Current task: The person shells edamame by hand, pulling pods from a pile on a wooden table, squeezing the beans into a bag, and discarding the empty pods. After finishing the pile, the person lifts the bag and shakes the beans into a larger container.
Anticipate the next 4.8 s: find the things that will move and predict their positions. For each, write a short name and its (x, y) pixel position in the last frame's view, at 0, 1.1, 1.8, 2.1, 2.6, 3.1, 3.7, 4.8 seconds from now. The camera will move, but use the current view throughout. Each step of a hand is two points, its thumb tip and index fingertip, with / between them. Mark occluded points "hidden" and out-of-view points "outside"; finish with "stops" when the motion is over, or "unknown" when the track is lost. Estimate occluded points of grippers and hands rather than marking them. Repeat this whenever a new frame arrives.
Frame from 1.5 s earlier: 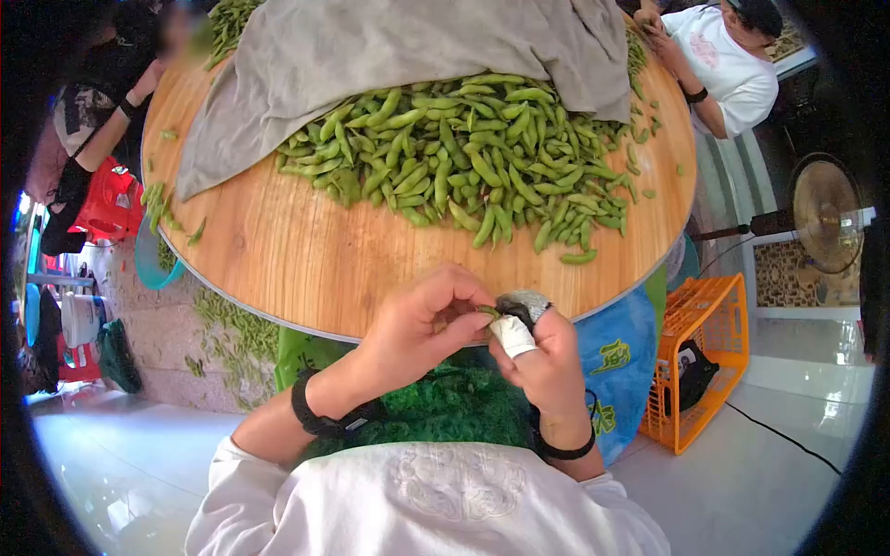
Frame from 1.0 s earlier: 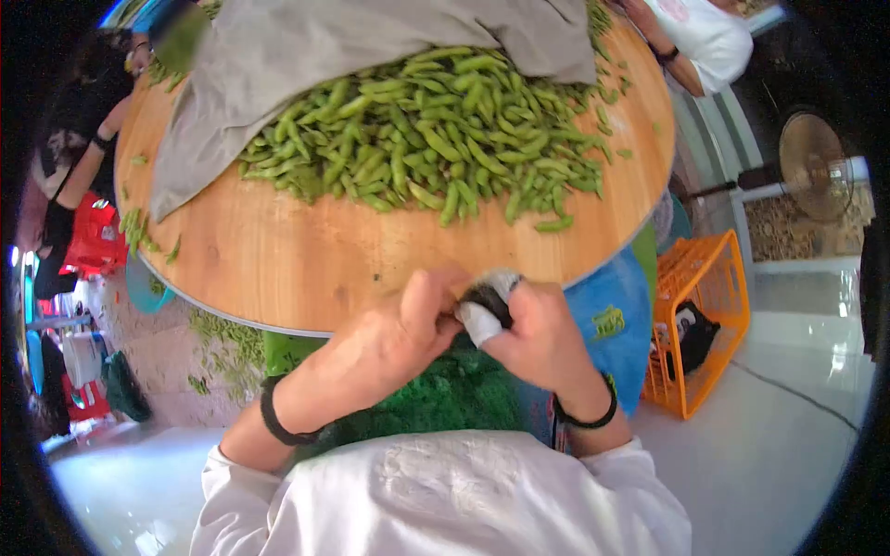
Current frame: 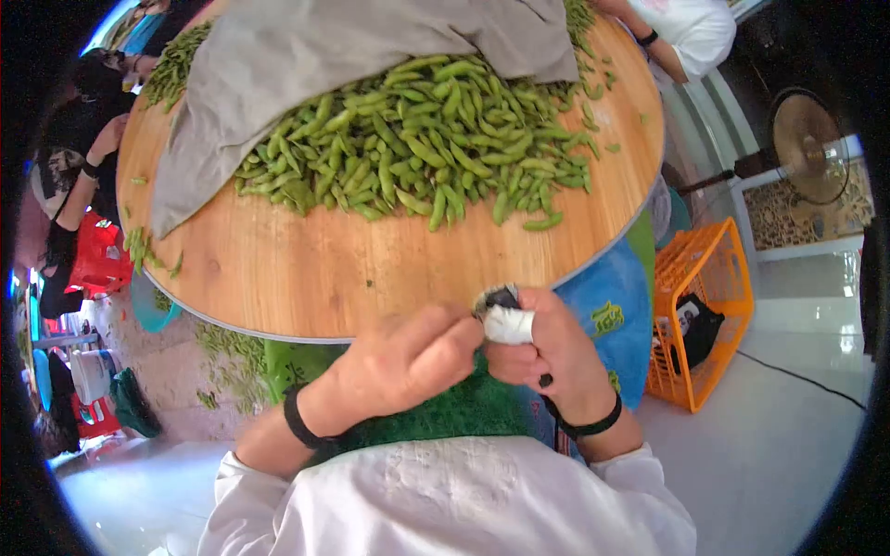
small curved knife with taped blade: (498, 299) (498, 269) (469, 272) (378, 278) (368, 317) (514, 385) (553, 376) hidden
green and blue plastic sack: (470, 396) (470, 396) (470, 396) (434, 392) (410, 414) (436, 399) (435, 391) (453, 386)
green edamame pod: (477, 314) (457, 310) (431, 322) (358, 325) hidden hidden hidden hidden
left hand: (459, 345)/(472, 328) (446, 414)/(437, 402) (433, 345)/(444, 326) (441, 354)/(445, 325) (375, 409)/(381, 365) (358, 462)/(356, 417) (330, 446)/(328, 443) (396, 420)/(409, 379)
right hand: (500, 325)/(497, 328) (477, 298)/(481, 300) (448, 303)/(451, 304) (358, 310)/(362, 312) (360, 373)/(344, 332) (508, 424)/(498, 384) (538, 392)/(549, 381) (535, 342)/(536, 338)

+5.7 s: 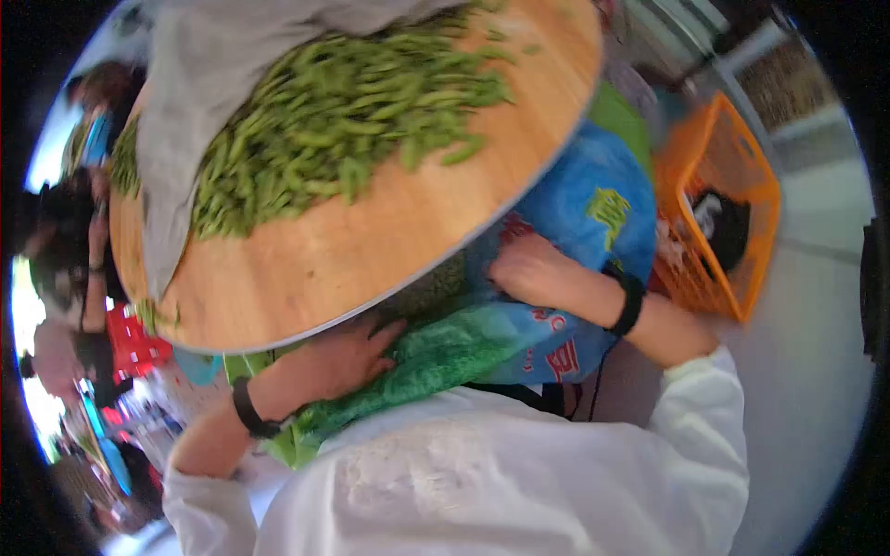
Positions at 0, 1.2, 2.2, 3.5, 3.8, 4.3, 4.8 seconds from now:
small curved knife with taped blade: hidden hidden (417, 299) (368, 246) (366, 243) (371, 242) (374, 247)
green and blue plastic sack: (466, 341) (477, 342) (398, 353) (447, 354) stops
green edamame pod: hidden hidden hidden (332, 265) (313, 258) (330, 251) (337, 259)
left hand: (389, 365)/(393, 325) (408, 340)/(409, 328) (237, 286)/(241, 265) (323, 279)/(319, 264) (291, 240)/(300, 236) (298, 235)/(303, 237) (311, 254)/(306, 251)
right hand: (504, 281)/(505, 276) (508, 294)/(512, 291) (416, 339)/(442, 310) (351, 282)/(356, 261) (362, 270)/(368, 278) (365, 282)/(361, 269) (367, 283)/(356, 260)

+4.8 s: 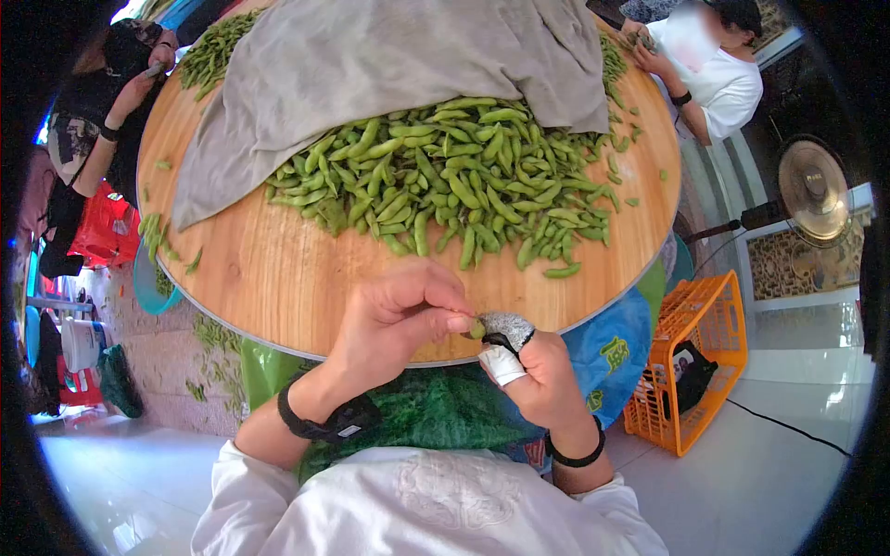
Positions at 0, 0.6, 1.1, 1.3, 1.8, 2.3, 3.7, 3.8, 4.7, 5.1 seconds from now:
small curved knife with taped blade: (503, 331) (524, 338) (527, 339) (530, 346) (543, 351) (531, 351) (523, 318) (516, 317) (517, 334) (532, 341)
green edamame pod: (476, 329) (484, 328) (482, 349) (496, 376) (500, 375) (505, 385) hidden hidden hidden hidden
sprig of edamame pods: hidden hidden hidden hidden hidden hidden (474, 278) (474, 282) (473, 317) (492, 316)
left hand: (464, 319)/(459, 314) (493, 346)/(490, 327) (481, 359)/(482, 323) (484, 378)/(487, 365) (469, 399)/(474, 380) (483, 398)/(487, 389) (478, 270)/(479, 266) (475, 272)/(475, 271) (486, 310)/(482, 297) (512, 339)/(506, 318)
right hand: (486, 358)/(479, 333) (503, 358)/(502, 335) (502, 356)/(506, 337) (506, 365)/(506, 367) (525, 367)/(528, 379) (516, 362)/(523, 374) (506, 344)/(504, 323) (500, 335)/(500, 321) (500, 359)/(492, 353) (510, 355)/(510, 344)

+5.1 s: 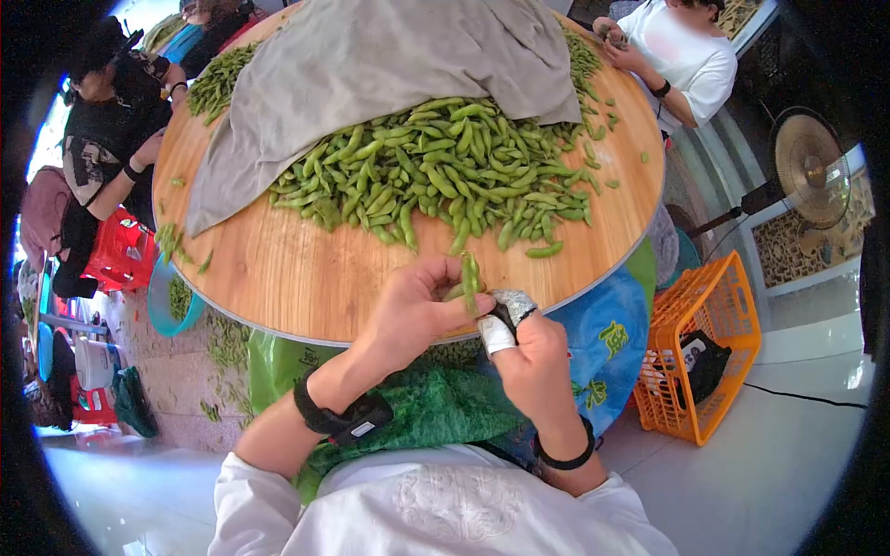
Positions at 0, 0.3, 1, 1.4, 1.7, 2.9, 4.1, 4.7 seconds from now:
small curved knife with taped blade: (509, 306) (512, 302) (520, 310) (538, 307) (527, 325) (533, 307) (532, 320) (541, 310)
sprig of edamame pods: (467, 282) (474, 287) (477, 292) (483, 297) (482, 310) (493, 309) (482, 321) (498, 321)
left hand: (487, 302)/(481, 284) (471, 296)/(472, 283) (475, 318)/(484, 290) (471, 333)/(482, 302) (474, 304)/(475, 299) (493, 314)/(497, 304) (490, 323)/(488, 312) (501, 336)/(495, 314)
right hand: (488, 320)/(488, 310) (499, 324)/(493, 319) (495, 324)/(506, 326) (515, 319)/(520, 319) (500, 340)/(506, 323) (533, 327)/(517, 317) (510, 335)/(509, 333) (521, 316)/(516, 315)

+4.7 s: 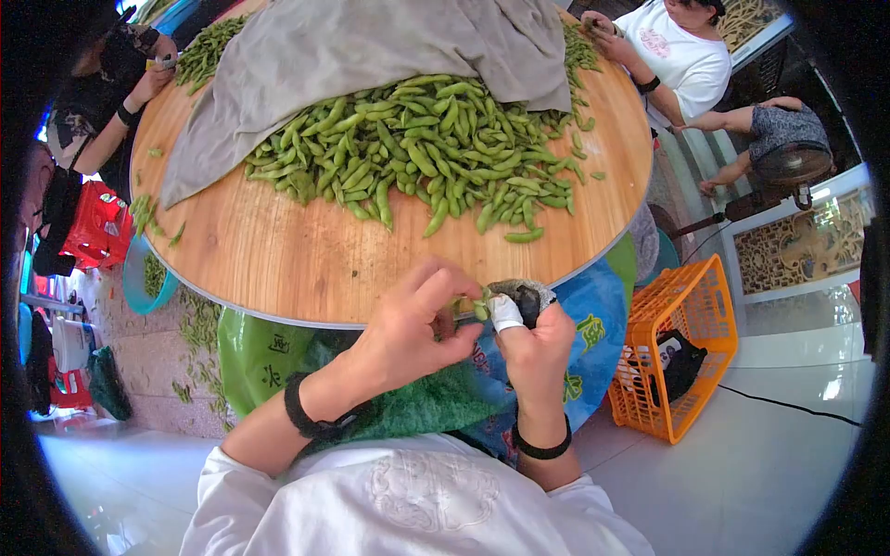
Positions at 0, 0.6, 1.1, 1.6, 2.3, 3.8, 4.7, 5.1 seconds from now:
small curved knife with taped blade: (519, 296) (518, 297) (527, 293) (504, 305) (532, 299) (482, 302) stops
sprig of edamame pods: (473, 306) (477, 293) (479, 294) (471, 310) (503, 311) (434, 274) (430, 269) (453, 281)
left hand: (476, 322)/(470, 297) (460, 319)/(467, 301) (465, 323)/(464, 306) (455, 333)/(460, 307) (443, 329)/(450, 308) (430, 265)/(429, 274) (436, 277)/(425, 278) (441, 288)/(446, 281)
right hand: (498, 302)/(493, 301) (494, 304)/(491, 303) (503, 295)/(500, 296) (474, 314)/(482, 320) (522, 308)/(517, 320) (462, 329)/(458, 309) (456, 323)/(457, 310) (476, 333)/(463, 331)

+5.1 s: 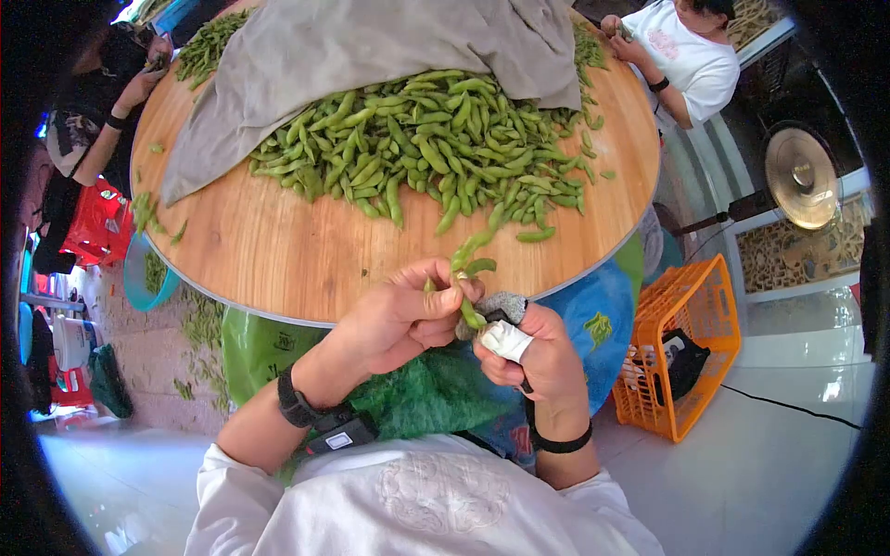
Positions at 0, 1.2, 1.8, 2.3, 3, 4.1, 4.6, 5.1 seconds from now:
small curved knife with taped blade: (498, 310) (502, 315) (518, 308) (507, 317) (518, 317) (534, 331) (523, 316) (510, 318)
sprig of edamame pods: (469, 282) (478, 288) (483, 298) (473, 285) (487, 304) (497, 324) (488, 300) (458, 307)
left hand: (457, 290)/(462, 282) (469, 303)/(458, 286) (470, 319)/(474, 302) (474, 323)/(483, 305) (479, 329)/(480, 322) (447, 319)/(459, 280) (472, 293)/(479, 282) (466, 309)/(461, 287)
right hand: (491, 334)/(477, 332) (484, 348)/(494, 342) (504, 334)/(496, 339) (491, 342)/(504, 339) (497, 341)/(510, 343) (525, 353)/(505, 343) (514, 345)/(505, 338) (491, 341)/(487, 322)

